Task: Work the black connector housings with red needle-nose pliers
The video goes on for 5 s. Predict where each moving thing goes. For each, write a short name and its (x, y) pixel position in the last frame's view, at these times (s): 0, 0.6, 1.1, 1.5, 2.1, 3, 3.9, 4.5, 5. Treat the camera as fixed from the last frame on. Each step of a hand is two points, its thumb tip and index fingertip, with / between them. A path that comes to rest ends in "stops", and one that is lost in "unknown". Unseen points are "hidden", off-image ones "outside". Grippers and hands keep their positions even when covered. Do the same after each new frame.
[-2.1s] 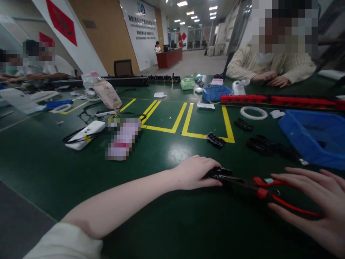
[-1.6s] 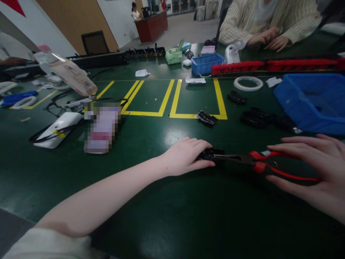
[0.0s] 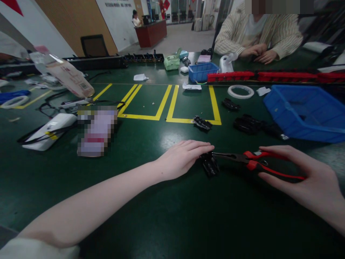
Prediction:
red needle-nose pliers: (250, 160) (249, 169) (242, 169) (241, 168) (246, 170) (242, 171) (243, 171) (244, 174) (243, 175)
black connector housing: (209, 163) (205, 164) (206, 167) (205, 167) (204, 169) (206, 171) (207, 170) (204, 172) (204, 172)
left hand: (197, 156)/(213, 149) (209, 181)/(212, 147) (211, 185)/(212, 152) (209, 185)/(208, 154) (207, 185)/(212, 153) (210, 189)/(211, 155) (210, 189)/(212, 154) (210, 193)/(209, 158) (208, 190)/(210, 157)
right hand: (259, 173)/(260, 152) (257, 180)/(259, 156) (252, 182)/(252, 156) (251, 182)/(252, 155) (253, 180)/(256, 157) (251, 184)/(251, 158) (250, 183)/(251, 158) (254, 185)/(253, 159) (255, 187)/(253, 160)

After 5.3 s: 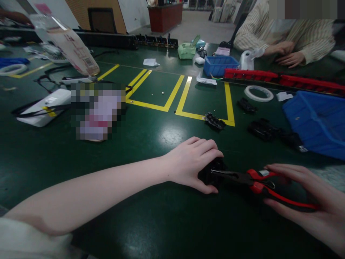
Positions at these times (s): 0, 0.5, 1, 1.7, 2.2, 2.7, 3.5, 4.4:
red needle-nose pliers: (255, 181) (253, 181) (259, 179) (250, 158) (252, 156) (247, 165) (241, 158) (245, 147)
black connector housing: (213, 172) (212, 172) (211, 166) (208, 166) (209, 170) (209, 174) (208, 176) (201, 146)
left hand: (217, 194)/(222, 156) (216, 194)/(221, 158) (218, 187)/(219, 151) (219, 185)/(224, 154) (216, 190)/(219, 156) (214, 192)/(222, 160) (212, 195)/(208, 171) (213, 157)/(213, 144)
right hand: (264, 195)/(267, 170) (265, 198)/(267, 171) (268, 193)/(272, 166) (258, 173)/(266, 153) (257, 167)/(267, 147) (263, 178)/(258, 171) (248, 172)/(260, 148) (248, 142)/(240, 135)

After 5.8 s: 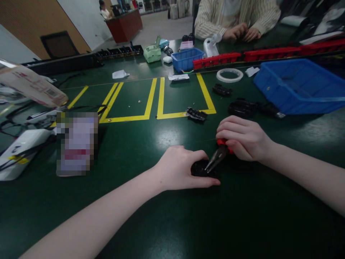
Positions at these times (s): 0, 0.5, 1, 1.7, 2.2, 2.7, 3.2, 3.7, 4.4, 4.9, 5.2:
black connector housing: (202, 169) (202, 169) (202, 168) (201, 166) (201, 165) (201, 159) stops
left hand: (219, 184)/(205, 167) (219, 184)/(206, 165) (219, 183)/(204, 165) (219, 184)/(203, 166) (219, 180)/(204, 163) (215, 171)/(201, 156) (211, 170)/(203, 158) (212, 169)/(205, 151) (212, 167)/(203, 154) (213, 167)/(203, 154) (215, 168)/(209, 146)
right hand: (225, 142)/(219, 145) (224, 141)/(220, 147) (224, 139)/(222, 145) (220, 146)/(220, 149) (220, 144)/(221, 146) (219, 140)/(223, 143) (221, 137)/(223, 141) (225, 133)/(224, 138) (225, 134)/(226, 140) stops

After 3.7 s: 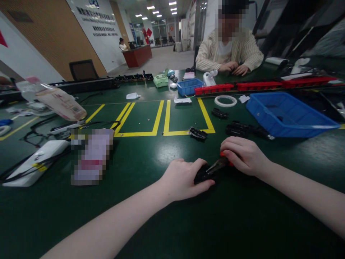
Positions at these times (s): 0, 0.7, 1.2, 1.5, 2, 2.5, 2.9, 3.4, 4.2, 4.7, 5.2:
red needle-nose pliers: (225, 159) (225, 160) (226, 161) (226, 161) (228, 161) (229, 160) (231, 162) (237, 160) stops
black connector housing: (203, 174) (203, 174) (203, 175) (203, 174) (204, 172) (204, 172) (207, 179) (210, 180) (211, 182) (213, 182) (205, 177)
left hand: (213, 183)/(206, 167) (212, 182)/(204, 169) (213, 182)/(204, 169) (215, 182)/(210, 162) (214, 179)/(214, 164) (213, 180)/(212, 166) (217, 188)/(216, 174) (220, 193)/(218, 174) (219, 191)/(218, 177) (219, 193)/(217, 177) (217, 188)/(213, 175)
right hand: (223, 151)/(222, 156) (222, 152)/(224, 157) (222, 153)/(224, 159) (223, 152)/(225, 159) (223, 151)/(226, 159) (225, 151)/(229, 159) (229, 154)/(232, 159) (236, 152)/(237, 158) (234, 153)/(236, 158) (231, 154)/(234, 160) (230, 150)/(237, 161)

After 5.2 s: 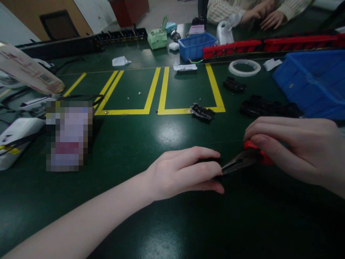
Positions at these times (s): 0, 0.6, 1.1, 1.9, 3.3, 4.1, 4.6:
red needle-nose pliers: (256, 153) (255, 150) (254, 153) (252, 153) (256, 157) (253, 158) (248, 155)
left hand: (225, 192)/(220, 172) (223, 188)/(221, 161) (224, 193)/(226, 162) (223, 190)/(230, 160) (228, 197)/(230, 167) (224, 190)/(222, 175) (222, 186)/(218, 171)
right hand: (252, 138)/(258, 153) (253, 135)/(253, 148) (257, 136)/(250, 150) (252, 137)/(249, 151) (259, 140)/(254, 154) (251, 145)/(249, 157) (246, 138)/(248, 156)

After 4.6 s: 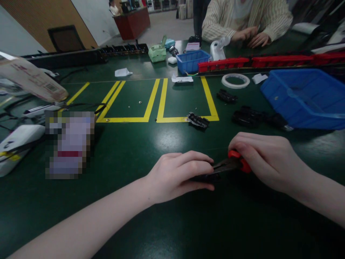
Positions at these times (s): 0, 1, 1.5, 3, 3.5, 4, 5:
red needle-nose pliers: (238, 161) (240, 159) (238, 153) (256, 162) (249, 174) (249, 175) (253, 177)
black connector housing: (203, 177) (196, 167) (196, 163) (197, 165) (198, 170) (199, 171) (201, 172)
left hand: (215, 190)/(211, 176) (211, 180)/(208, 163) (199, 172)/(201, 167) (203, 180)/(203, 158) (206, 183)/(206, 162) (207, 185)/(207, 164) (205, 183)/(209, 164)
right hand: (235, 146)/(238, 162) (238, 146)/(235, 155) (239, 154)/(236, 142) (265, 171)/(264, 148) (260, 186)/(254, 160) (259, 187)/(252, 161) (262, 189)/(256, 161)

